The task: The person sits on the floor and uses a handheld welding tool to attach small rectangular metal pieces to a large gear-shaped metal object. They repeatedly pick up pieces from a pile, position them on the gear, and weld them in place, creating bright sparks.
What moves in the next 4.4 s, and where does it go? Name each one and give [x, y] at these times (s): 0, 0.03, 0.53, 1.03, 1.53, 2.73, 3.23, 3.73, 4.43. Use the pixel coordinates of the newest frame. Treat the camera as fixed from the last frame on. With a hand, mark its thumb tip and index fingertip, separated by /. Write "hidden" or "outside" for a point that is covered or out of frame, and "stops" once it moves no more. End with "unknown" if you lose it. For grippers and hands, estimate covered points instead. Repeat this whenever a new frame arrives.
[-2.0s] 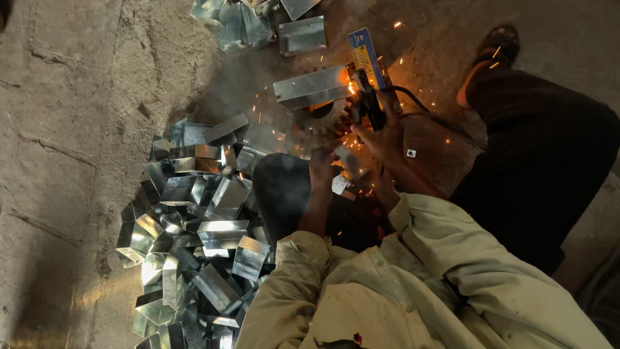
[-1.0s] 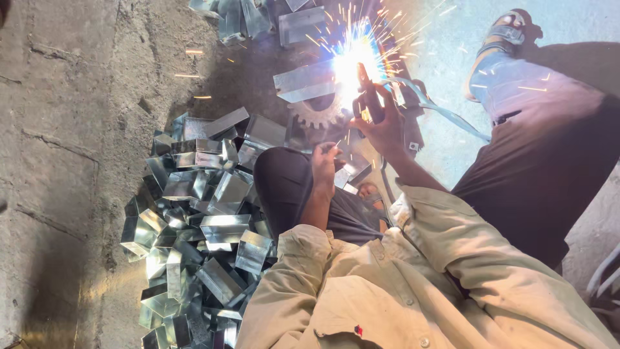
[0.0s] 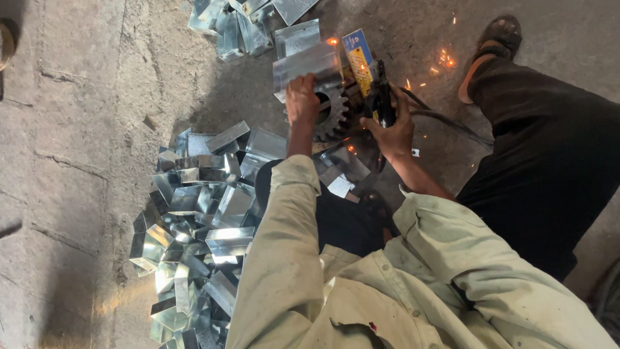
black welding electrode holder: [382, 94] [381, 93] [374, 94] [370, 96] [368, 97] [378, 89] [369, 94] [360, 103] [361, 101]
folded shiny metal box: [307, 71] [308, 70] [316, 89] [315, 100] [315, 100] [318, 95] [300, 86] stops
left hand: [310, 85]/[314, 79] [309, 82]/[313, 77] [315, 84]/[317, 73] [340, 158]/[336, 146] [344, 162]/[345, 151] [330, 105]/[313, 82] [300, 86]/[289, 83] [301, 111]/[299, 112] [309, 143]/[307, 141]
right hand: [362, 123]/[389, 86] [362, 124]/[389, 87] [356, 122]/[380, 92] [353, 120]/[378, 90] [353, 122]/[374, 91] [362, 111]/[385, 81] [354, 120]/[378, 87] [349, 129]/[369, 94] [350, 128]/[367, 96]

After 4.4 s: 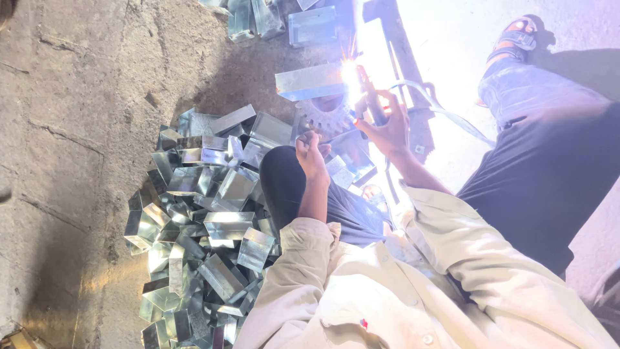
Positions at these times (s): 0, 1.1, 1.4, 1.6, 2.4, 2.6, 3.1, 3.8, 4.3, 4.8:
black welding electrode holder: [371, 97] [379, 90] [388, 77] [391, 70] [376, 98] [370, 99] [379, 94] [376, 108] [380, 102] [375, 105]
folded shiny metal box: [311, 81] [310, 84] outside hidden hidden hidden hidden hidden hidden hidden
folded shiny metal box: [255, 249] [255, 249] [255, 249] [255, 249] [255, 249] [255, 249] [252, 255] [175, 175] [322, 99] [320, 100]
left hand: [315, 136]/[313, 134] [310, 103]/[313, 103] outside outside [273, 212]/[263, 204] [281, 212]/[279, 200] [257, 228]/[247, 239] [199, 195]/[174, 187] [332, 111]/[323, 84] [323, 116]/[304, 99]
right hand: [357, 124]/[378, 93] [363, 115]/[386, 86] [372, 102]/[394, 74] [373, 96]/[396, 69] [366, 116]/[384, 91] [364, 117]/[379, 89] [374, 115]/[388, 87] [365, 125]/[382, 99] [366, 123]/[384, 97] [361, 126]/[382, 97]

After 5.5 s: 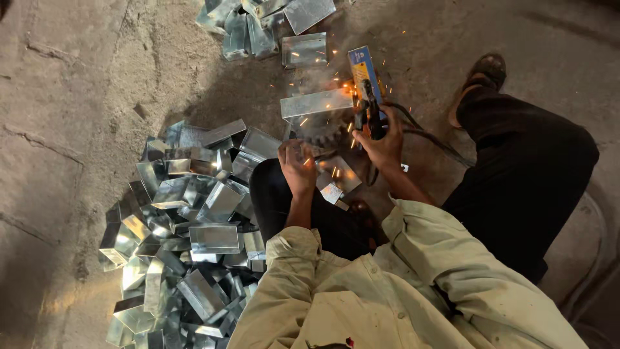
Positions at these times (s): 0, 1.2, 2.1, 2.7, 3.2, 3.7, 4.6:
black welding electrode holder: [373, 112] [377, 102] [374, 104] [368, 107] [365, 108] [363, 110] [377, 98]
folded shiny metal box: [316, 105] [316, 105] [309, 88] [311, 88] [311, 88] [311, 88] [306, 79]
left hand: [306, 146]/[300, 141] [302, 141]/[295, 130] [309, 88]/[302, 88] [300, 126]/[299, 125] [297, 137]/[298, 138] [295, 139]/[295, 138] [310, 70]/[310, 72]
right hand: [355, 134]/[378, 109] [361, 125]/[384, 102] [358, 125]/[381, 98] [353, 129]/[376, 101] [352, 131]/[372, 104] [350, 133]/[368, 107] [361, 121]/[384, 95]

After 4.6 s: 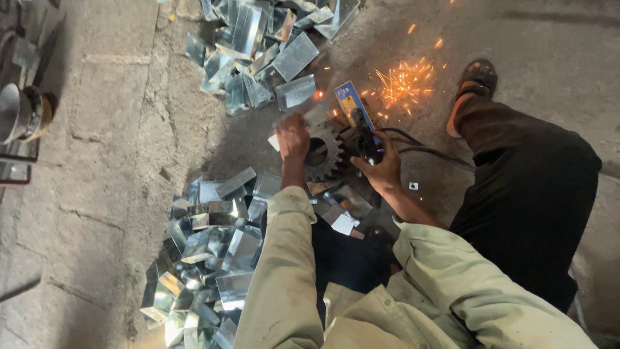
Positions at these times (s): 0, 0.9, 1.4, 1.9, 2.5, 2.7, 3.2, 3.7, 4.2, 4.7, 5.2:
black welding electrode holder: [365, 138] [360, 139] [360, 141] [366, 134] [373, 130] [367, 133] [356, 141] [357, 145] [356, 143] [373, 127] [374, 134]
folded shiny metal box: [298, 127] [310, 140] [310, 140] [310, 140] [317, 125] [292, 124] [302, 133] [304, 133] [304, 133] [304, 133] [254, 18]
left hand: [301, 119]/[302, 120] [310, 181]/[306, 177] [312, 189]/[311, 185] [308, 185]/[303, 179] [318, 138]/[302, 123] [290, 121]/[281, 116] [296, 144]/[300, 143] [294, 179]/[301, 175] [296, 181]/[301, 175] [301, 167]/[301, 163] [230, 28]/[237, 26]
right hand: [353, 161]/[372, 134] [350, 160]/[368, 136] [350, 164]/[366, 140] [355, 156]/[373, 134] [361, 150]/[381, 130] [355, 154]/[374, 132] [349, 163]/[367, 138] [349, 166]/[365, 142] [350, 168]/[364, 144] [364, 149]/[379, 129] [363, 151]/[379, 130]

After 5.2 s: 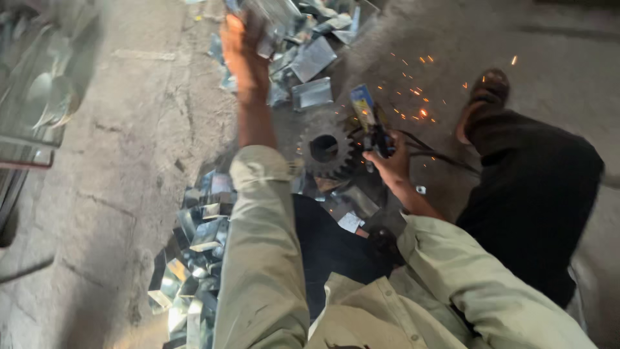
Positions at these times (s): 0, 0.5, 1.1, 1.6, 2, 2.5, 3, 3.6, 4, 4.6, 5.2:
black welding electrode holder: [378, 136] [395, 125] [453, 116] [438, 119] [434, 123] [456, 107] [409, 129] [419, 107] [389, 136] stops
thin welding rod: hidden hidden hidden hidden [387, 202] [360, 229] [375, 209] [318, 158] [313, 159] [296, 165] [299, 156]
left hand: [246, 30]/[253, 29] [379, 207]/[377, 195] [379, 180]/[380, 179] [387, 215]/[386, 215] [407, 252]/[412, 250] [339, 159]/[345, 157] [375, 192]/[377, 182] [320, 160]/[318, 149] [315, 160]/[310, 151] [309, 159]/[305, 150] [308, 154]/[304, 145]
right hand: [366, 152]/[383, 132] [384, 150]/[401, 125] [432, 145]/[465, 104] [424, 149]/[446, 110] [419, 152]/[446, 121] [441, 123]/[443, 117] [406, 147]/[418, 120] [408, 127]/[424, 110] [386, 168]/[375, 144] [385, 163]/[382, 139] [386, 161]/[388, 134]

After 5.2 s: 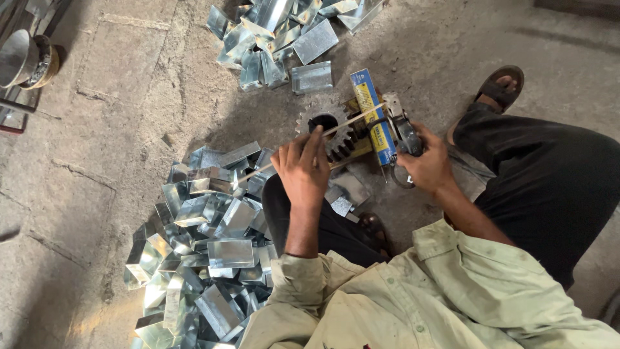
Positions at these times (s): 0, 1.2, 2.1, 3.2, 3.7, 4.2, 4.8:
black welding electrode holder: [404, 127] [398, 137] [388, 140] [389, 141] [450, 115] [468, 115] [493, 115]
thin welding rod: [312, 142] [361, 121] [358, 126] [359, 126] hidden hidden [435, 31]
left hand: [321, 140]/[318, 130] [384, 201]/[380, 185] [388, 205]/[384, 191] [389, 206]/[385, 193] [382, 196]/[382, 180] [243, 236]/[228, 236] [238, 250]/[231, 249]
right hand: [398, 154]/[401, 127] [390, 165]/[405, 131] [384, 169]/[397, 130] [383, 170]/[397, 131] [434, 123]/[457, 101] [473, 100]/[471, 98] [475, 124]/[490, 108]

